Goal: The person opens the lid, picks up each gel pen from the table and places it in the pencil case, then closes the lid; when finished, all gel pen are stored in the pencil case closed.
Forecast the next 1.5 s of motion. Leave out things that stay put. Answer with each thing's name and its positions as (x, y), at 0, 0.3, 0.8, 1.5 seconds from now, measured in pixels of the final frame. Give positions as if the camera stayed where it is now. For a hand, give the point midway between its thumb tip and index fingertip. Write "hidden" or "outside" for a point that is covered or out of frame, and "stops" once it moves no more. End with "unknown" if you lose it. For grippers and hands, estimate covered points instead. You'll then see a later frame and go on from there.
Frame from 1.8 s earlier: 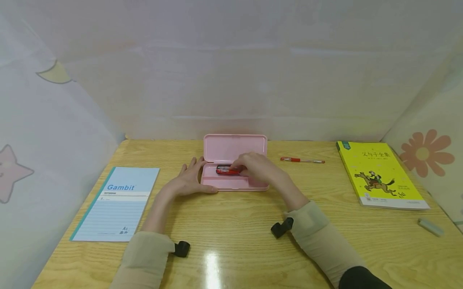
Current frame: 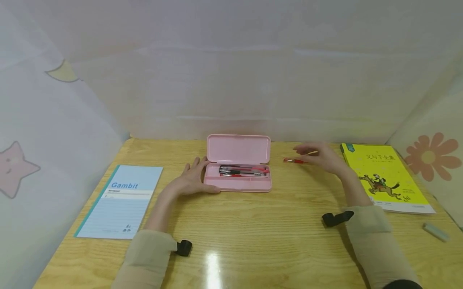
right hand: (291, 154) (295, 157) (295, 162) (296, 163)

